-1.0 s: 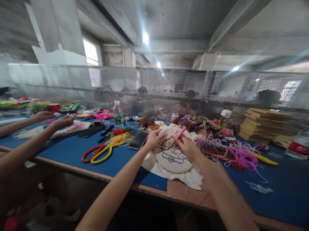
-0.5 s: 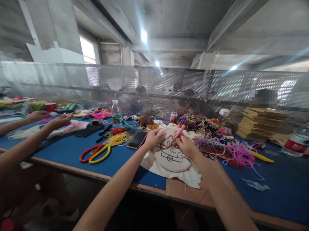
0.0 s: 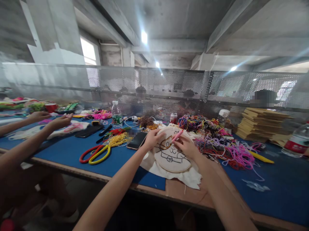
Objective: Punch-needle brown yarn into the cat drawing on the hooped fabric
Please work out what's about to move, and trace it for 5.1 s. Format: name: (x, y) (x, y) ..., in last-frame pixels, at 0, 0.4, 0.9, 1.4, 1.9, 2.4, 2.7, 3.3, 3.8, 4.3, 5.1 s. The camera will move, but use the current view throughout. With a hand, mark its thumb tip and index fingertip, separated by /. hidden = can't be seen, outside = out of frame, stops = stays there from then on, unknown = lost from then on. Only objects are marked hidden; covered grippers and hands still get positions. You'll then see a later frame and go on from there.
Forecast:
pink punch needle: (177, 135) (174, 137) (178, 132) (179, 132) (172, 140) (179, 131) (177, 132) (178, 133) (175, 135) (179, 131) (179, 131)

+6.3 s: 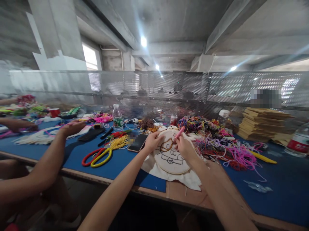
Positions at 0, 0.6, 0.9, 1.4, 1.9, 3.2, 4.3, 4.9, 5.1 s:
pink punch needle: (179, 133) (174, 138) (179, 133) (179, 135) (177, 138) (177, 136) (180, 134) stops

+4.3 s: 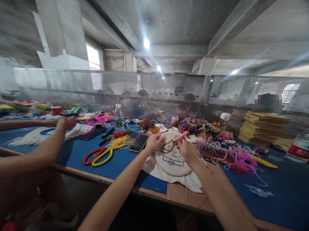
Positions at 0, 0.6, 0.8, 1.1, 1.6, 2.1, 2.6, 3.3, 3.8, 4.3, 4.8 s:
pink punch needle: (182, 136) (182, 136) (181, 137) (176, 140) (182, 137) (182, 137) (180, 138) (184, 136) (184, 135) (182, 137) (181, 137)
right hand: (178, 140)/(178, 137) (178, 141)/(177, 138) (177, 141)/(177, 139) (174, 142)/(174, 143) (178, 140)/(177, 138) (178, 140)/(177, 138) (176, 141)/(175, 141) (178, 139)/(177, 138) (178, 139)/(178, 137) (178, 140)/(176, 138) (176, 140)/(175, 139)

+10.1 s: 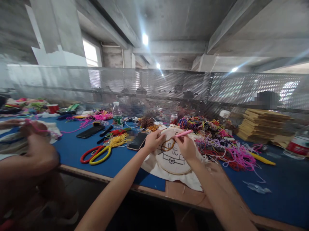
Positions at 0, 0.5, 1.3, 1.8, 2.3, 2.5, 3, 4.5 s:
pink punch needle: (183, 133) (185, 133) (181, 136) (185, 133) (185, 133) (181, 135) (177, 137) (178, 136)

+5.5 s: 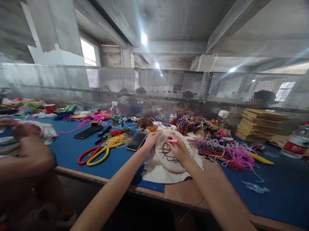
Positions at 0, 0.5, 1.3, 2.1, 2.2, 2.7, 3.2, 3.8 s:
pink punch needle: (172, 141) (170, 144) (169, 145) stops
embroidery hoop with cat-drawing fabric: (172, 152) (172, 155) (171, 159) stops
black smartphone: (136, 141) (136, 141) (137, 139) (137, 138) (139, 134) (143, 128) (144, 127) (141, 137)
right hand: (168, 141)/(166, 141) (165, 146)/(165, 146) (165, 148)/(165, 149) stops

